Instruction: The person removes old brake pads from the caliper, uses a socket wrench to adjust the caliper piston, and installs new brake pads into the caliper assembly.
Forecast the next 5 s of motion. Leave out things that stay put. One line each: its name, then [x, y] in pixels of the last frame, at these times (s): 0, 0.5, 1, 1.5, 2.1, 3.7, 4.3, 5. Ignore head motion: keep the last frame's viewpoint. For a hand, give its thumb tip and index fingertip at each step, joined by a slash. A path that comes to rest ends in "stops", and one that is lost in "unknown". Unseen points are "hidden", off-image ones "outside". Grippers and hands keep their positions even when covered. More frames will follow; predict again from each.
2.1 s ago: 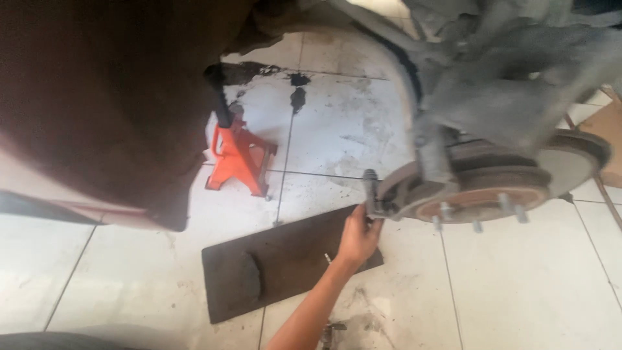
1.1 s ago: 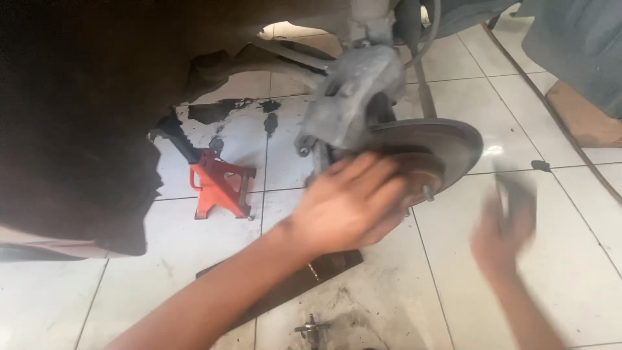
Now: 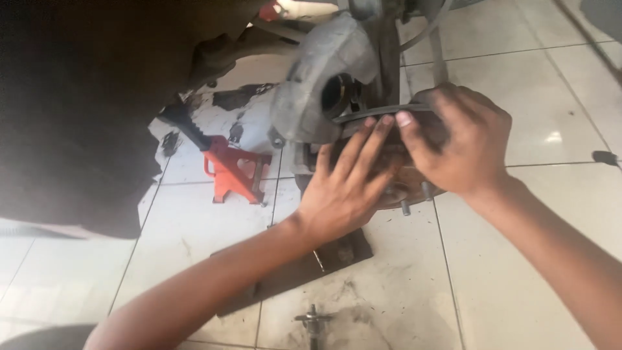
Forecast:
grey brake pad: [243, 294] hidden hidden hidden hidden hidden [259, 273] [257, 273]
grey brake pad: [343, 250] [343, 250] [343, 250] [343, 250] [343, 250] hidden [350, 235] [347, 222]
left hand: [376, 192]/[394, 153] [393, 201]/[399, 160] [396, 199]/[402, 165] [398, 203]/[400, 161] [394, 200]/[400, 163] [328, 248]/[356, 242] [266, 288]/[279, 264] [263, 300]/[280, 273]
right hand: [400, 114]/[421, 109] [401, 122]/[419, 115] [404, 123]/[420, 112] [399, 124]/[417, 114] [401, 125]/[417, 112] [483, 272]/[461, 253] [336, 247]/[343, 222] [344, 233]/[344, 212]

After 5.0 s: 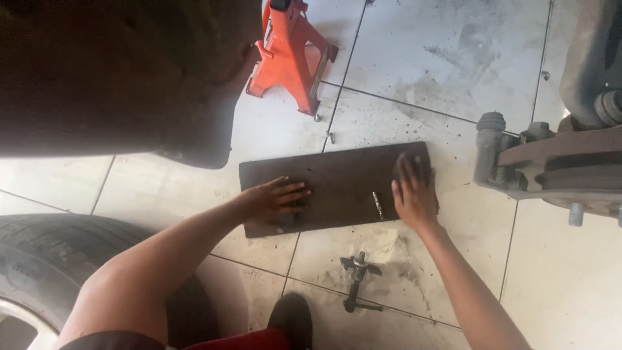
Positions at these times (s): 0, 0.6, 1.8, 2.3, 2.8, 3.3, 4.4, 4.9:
grey brake pad: [287, 206] [270, 198] [291, 204] [390, 250] [522, 348] outside [525, 326] [524, 318]
grey brake pad: [412, 175] [416, 182] [440, 269] [486, 330] outside [543, 347] [526, 313] [542, 307]
left hand: [282, 232]/[305, 207] [273, 221]/[287, 190] [294, 219]/[305, 197] [395, 229]/[402, 223] outside/[536, 340] outside [586, 328]/[537, 303] [555, 348]/[541, 291]
right hand: [396, 183]/[404, 160] [401, 187]/[408, 163] [472, 264]/[434, 249] [529, 348]/[486, 305] outside/[508, 341] outside/[545, 344] outside/[588, 292] outside/[571, 286]

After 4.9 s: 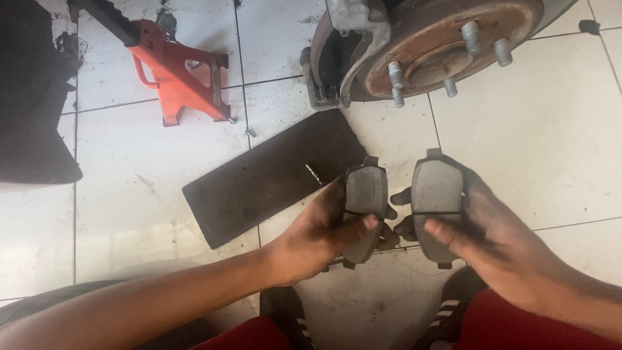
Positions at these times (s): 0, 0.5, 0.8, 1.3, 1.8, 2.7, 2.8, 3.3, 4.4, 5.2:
grey brake pad: [363, 212] [369, 216] [362, 215] [312, 232] [284, 204] [292, 185] [292, 184] [285, 168] [295, 185] [259, 200]
grey brake pad: [438, 208] [450, 209] [450, 213] [459, 253] [470, 213] [434, 189] [419, 183] [354, 136] [342, 165] [342, 165]
left hand: [377, 221]/[380, 188] [380, 241]/[387, 199] [380, 235]/[384, 202] [333, 208]/[332, 213] [296, 213]/[291, 194] [301, 209]/[291, 182] [302, 207]/[291, 182] [307, 189]/[290, 172] [323, 184]/[318, 171] [330, 148]/[320, 136]
right hand: [436, 225]/[430, 178] [457, 192]/[442, 198] [453, 188]/[434, 197] [429, 216]/[426, 240] [457, 234]/[448, 209] [442, 221]/[428, 190] [426, 216]/[416, 187] [359, 170]/[359, 146] [399, 188]/[415, 167] [498, 275]/[493, 263]

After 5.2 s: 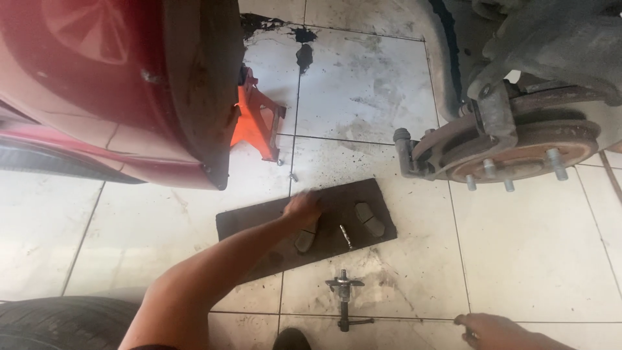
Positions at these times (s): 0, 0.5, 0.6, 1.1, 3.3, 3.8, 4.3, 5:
left hand: [331, 201]/[320, 187] [411, 161]/[387, 126] [407, 182]/[374, 127] [404, 185]/[382, 131] [260, 222]/[275, 211] [258, 224]/[269, 216] [253, 223]/[263, 217] [252, 223]/[259, 217]

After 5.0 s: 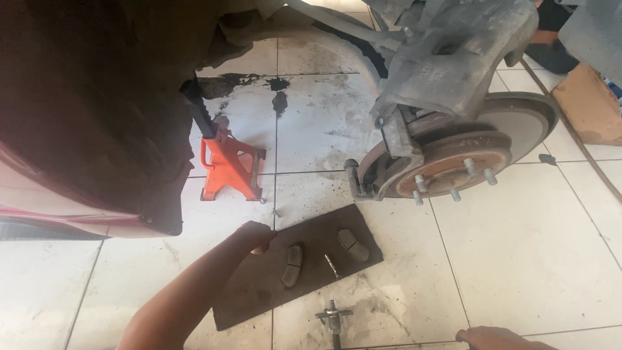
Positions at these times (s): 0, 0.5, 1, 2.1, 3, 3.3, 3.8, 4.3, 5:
metal caliper slide pin: [330, 265] [330, 265] [330, 265] [330, 265] [330, 265] [330, 265] [345, 243] [423, 241] [459, 249]
left hand: [263, 242]/[271, 237] [263, 245]/[271, 235] [264, 248]/[267, 241] [268, 247]/[274, 239] [273, 237]/[278, 233] [286, 239]/[282, 236] [329, 260]/[345, 253] [401, 269]/[404, 267] [426, 268]/[426, 242]
right hand: outside/[463, 343] outside/[463, 341] [466, 347]/[459, 337] outside/[468, 344] outside/[468, 337] outside/[462, 337] [475, 349]/[466, 332] [475, 342]/[467, 326] [464, 330]/[456, 316]

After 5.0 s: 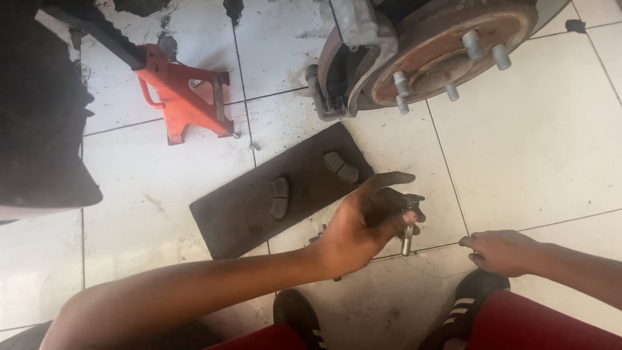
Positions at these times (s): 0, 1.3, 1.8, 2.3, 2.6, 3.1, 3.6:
metal caliper slide pin: [408, 231] [287, 194] [255, 151] [274, 162] [312, 183] [317, 213] [330, 221]
small metal bolt: [256, 146] [256, 146] [270, 157] [298, 173] [346, 199] [346, 218] [364, 226]
left hand: [413, 217]/[413, 186] [307, 183]/[308, 173] [281, 151]/[265, 150] [343, 187]/[342, 171] [357, 217]/[343, 180] [356, 235]/[365, 200] [361, 238]/[368, 220]
right hand: [472, 259]/[464, 245] [454, 269]/[451, 257] [469, 287]/[469, 275] [380, 214]/[377, 205] [354, 211]/[364, 210] [387, 252]/[372, 219] [412, 264]/[391, 226]

